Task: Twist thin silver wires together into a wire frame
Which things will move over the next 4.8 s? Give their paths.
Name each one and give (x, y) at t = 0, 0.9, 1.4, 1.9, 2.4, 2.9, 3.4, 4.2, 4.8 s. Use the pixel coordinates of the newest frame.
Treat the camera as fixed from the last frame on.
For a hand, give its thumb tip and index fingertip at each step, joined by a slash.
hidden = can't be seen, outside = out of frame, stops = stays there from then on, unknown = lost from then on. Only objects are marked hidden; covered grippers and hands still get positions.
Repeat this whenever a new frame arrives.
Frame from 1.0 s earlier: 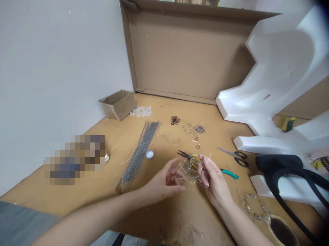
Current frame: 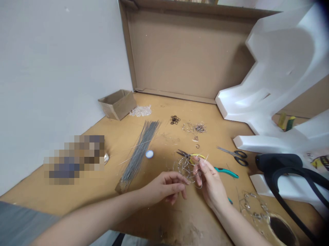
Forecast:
silver wire frame: (187, 172) (188, 172) (190, 171) (187, 177) (187, 171) (179, 175) (178, 176) (180, 173) (174, 170)
left hand: (185, 187)/(188, 186) (184, 185)/(187, 183) (181, 181)/(183, 180) (181, 183)/(187, 175) (179, 177)/(174, 151) (183, 187)/(178, 154) (183, 188)/(182, 159) (173, 166)/(174, 156) (170, 160)/(171, 154)
right hand: (201, 161)/(194, 158) (199, 160)/(193, 158) (200, 159)/(194, 158) (194, 163)/(188, 165) (199, 160)/(192, 160) (193, 167)/(183, 168) (187, 171)/(179, 178) (197, 162)/(193, 162) (185, 170)/(181, 166)

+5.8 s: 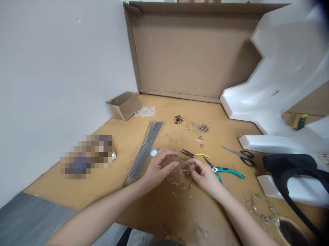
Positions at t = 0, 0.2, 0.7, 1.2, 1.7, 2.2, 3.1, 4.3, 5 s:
silver wire frame: (179, 176) (178, 176) (180, 178) (180, 179) (180, 180) (179, 179) (188, 182) (178, 178) (175, 187)
left hand: (177, 163)/(178, 156) (176, 162)/(178, 155) (181, 174)/(183, 163) (180, 172)/(182, 163) (180, 173)/(182, 164) (180, 173)/(181, 163) (189, 184)/(193, 172) (174, 155)/(177, 156) (172, 165)/(169, 165)
right hand: (192, 171)/(185, 165) (191, 174)/(184, 171) (190, 179)/(181, 165) (188, 181)/(182, 166) (191, 178)/(184, 170) (188, 173)/(187, 171) (195, 165)/(185, 165) (191, 168)/(186, 171) (185, 178)/(184, 181)

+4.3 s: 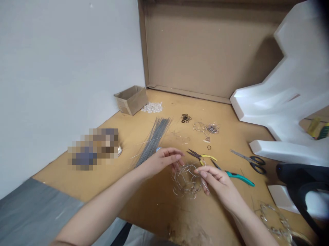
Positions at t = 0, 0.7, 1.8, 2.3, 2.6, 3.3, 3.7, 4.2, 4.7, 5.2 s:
silver wire frame: (186, 180) (182, 189) (186, 177) (184, 185) (185, 186) (186, 189) (187, 189) (187, 192) (184, 190) (185, 180)
small dark metal ring: (209, 148) (209, 148) (209, 148) (209, 148) (209, 148) (208, 145) (191, 162) (190, 163) hidden hidden
left hand: (183, 157)/(185, 157) (180, 166)/(176, 165) (182, 162)/(181, 158) (182, 164)/(182, 164) (182, 166)/(182, 164) (187, 167)/(187, 166) (190, 169)/(191, 166) (188, 171)/(189, 171) (190, 168)/(188, 169) (188, 160)/(189, 162)
right hand: (200, 172)/(194, 173) (194, 182)/(192, 184) (196, 175)/(197, 168) (199, 181)/(195, 174) (223, 155)/(221, 156) (204, 151)/(204, 151) (194, 165)/(190, 162) (192, 167)/(190, 162) (190, 170)/(188, 166) (189, 163)/(192, 162)

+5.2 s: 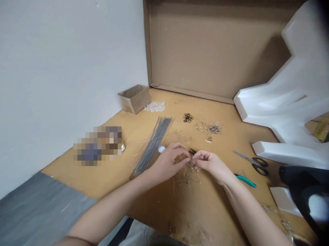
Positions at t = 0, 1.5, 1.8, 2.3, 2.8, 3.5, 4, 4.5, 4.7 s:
silver wire frame: (187, 178) (191, 188) (193, 201) (193, 198) (194, 202) (191, 209) (190, 200) (189, 202) (189, 203)
small dark metal ring: hidden (193, 166) (194, 172) (193, 173) (193, 172) (198, 183) hidden hidden hidden
left hand: (190, 159)/(191, 161) (192, 165)/(194, 169) (194, 171)/(195, 173) (193, 171)/(194, 174) (194, 170)/(193, 172) (196, 180)/(200, 182) (195, 174)/(200, 173) (198, 177)/(197, 177) (200, 178)/(198, 178)
right hand: (191, 163)/(194, 162) (197, 181)/(200, 184) (202, 189)/(208, 193) (197, 180)/(204, 188) (211, 171)/(204, 174) (194, 185)/(193, 186) (201, 173)/(197, 177) (201, 174)/(197, 179) (202, 173)/(199, 179)

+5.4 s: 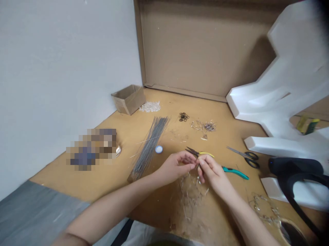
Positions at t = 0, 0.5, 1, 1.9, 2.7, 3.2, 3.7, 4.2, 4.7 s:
silver wire frame: (192, 191) (203, 154) (203, 158) (206, 152) stops
small dark metal ring: (197, 164) (212, 132) (211, 137) (203, 124) (211, 138) (212, 137) stops
left hand: (196, 164)/(197, 161) (211, 134)/(210, 133) (213, 136)/(211, 137) (203, 126)/(201, 124) (211, 140)/(210, 141) (211, 140)/(209, 140) (209, 139)/(207, 140) (206, 142)/(207, 141) (207, 139)/(206, 139)
right hand: (199, 157)/(199, 165) (214, 129)/(212, 134) (213, 130)/(211, 135) (220, 128)/(221, 130) (214, 137)/(214, 140) (214, 133)/(215, 137) (211, 139)/(209, 132) (217, 134)/(216, 136) (213, 134)/(214, 140)

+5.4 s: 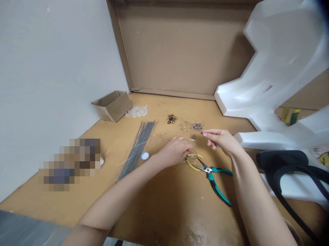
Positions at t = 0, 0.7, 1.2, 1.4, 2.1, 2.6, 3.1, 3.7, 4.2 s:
silver wire frame: (190, 156) (170, 143) (173, 141) (174, 142) (182, 151) (179, 149) (184, 149) (191, 147) (194, 145)
small dark metal ring: (202, 133) (196, 134) (191, 130) (192, 132) (189, 133) (189, 131) (190, 134) (198, 126) (200, 125)
left hand: (187, 150)/(190, 156) (171, 126)/(170, 126) (176, 127)/(175, 128) (179, 127)/(178, 127) (180, 138)/(183, 140) (182, 134)/(177, 143) (183, 140)/(183, 144) (181, 141)/(188, 136) (185, 140)/(189, 139)
right hand: (203, 134)/(202, 134) (197, 136)/(195, 136) (189, 136)/(190, 132) (189, 135)/(192, 134) (186, 138)/(190, 134) (187, 144)/(189, 132) (184, 142)/(189, 135) (200, 133)/(198, 128) (204, 129)/(204, 124)

